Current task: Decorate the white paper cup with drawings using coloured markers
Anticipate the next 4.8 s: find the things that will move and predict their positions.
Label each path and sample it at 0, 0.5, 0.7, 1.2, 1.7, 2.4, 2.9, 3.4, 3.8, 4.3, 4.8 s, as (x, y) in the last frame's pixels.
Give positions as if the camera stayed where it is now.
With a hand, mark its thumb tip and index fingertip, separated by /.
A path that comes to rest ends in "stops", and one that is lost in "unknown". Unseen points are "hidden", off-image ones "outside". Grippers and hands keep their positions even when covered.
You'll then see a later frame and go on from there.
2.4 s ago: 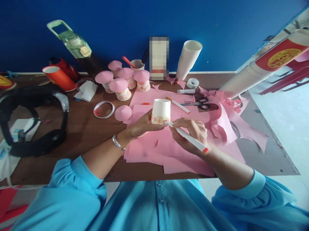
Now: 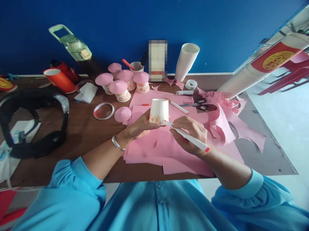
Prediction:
white marker with red end: (189, 137) (188, 139) (188, 139) (189, 139) (189, 142) (191, 144) (187, 143) stops

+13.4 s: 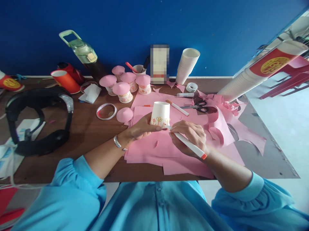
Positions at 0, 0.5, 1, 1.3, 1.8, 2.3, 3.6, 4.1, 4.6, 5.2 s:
left hand: (164, 129)/(166, 121) (164, 129)/(167, 121) (166, 130)/(167, 121) (166, 130)/(167, 122) (165, 130)/(167, 122) (164, 130)/(167, 122) (164, 129)/(167, 122) (162, 127)/(166, 118) (160, 120)/(165, 110) (161, 123)/(165, 111)
right hand: (172, 131)/(171, 133) (171, 130)/(170, 133) (170, 132)/(169, 133) (171, 130)/(170, 132) (171, 131)/(170, 133) (172, 129)/(171, 131) (172, 129)/(172, 133) (176, 129)/(175, 130) (175, 128)/(176, 125) (171, 133)/(170, 131)

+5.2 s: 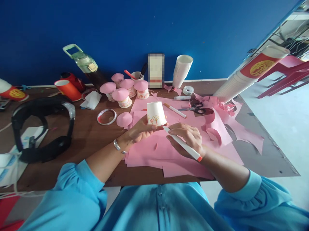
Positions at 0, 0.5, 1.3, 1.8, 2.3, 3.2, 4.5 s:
left hand: (159, 126)/(163, 114) (158, 126)/(162, 119) (159, 129)/(164, 116) (161, 130)/(164, 122) (162, 130)/(164, 123) stops

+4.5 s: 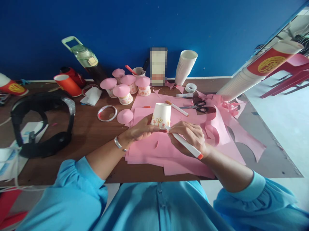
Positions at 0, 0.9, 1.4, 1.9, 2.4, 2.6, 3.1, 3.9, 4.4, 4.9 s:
white paper cup with flower drawings: (161, 116) (161, 115) (161, 116) (161, 115) (159, 114) (160, 114) (158, 112) (161, 114) (161, 115) (157, 111)
white marker with red end: (185, 144) (185, 143) (186, 143) (185, 145) (190, 144) (187, 145) (188, 144) (177, 137) (176, 138) (189, 145)
left hand: (164, 129)/(167, 123) (162, 128)/(165, 122) (162, 128)/(165, 122) (162, 128)/(166, 122) (160, 126)/(165, 117) (159, 126)/(163, 117) (158, 123)/(163, 113) (161, 127)/(167, 119) (163, 129)/(169, 120) (157, 123)/(165, 115)

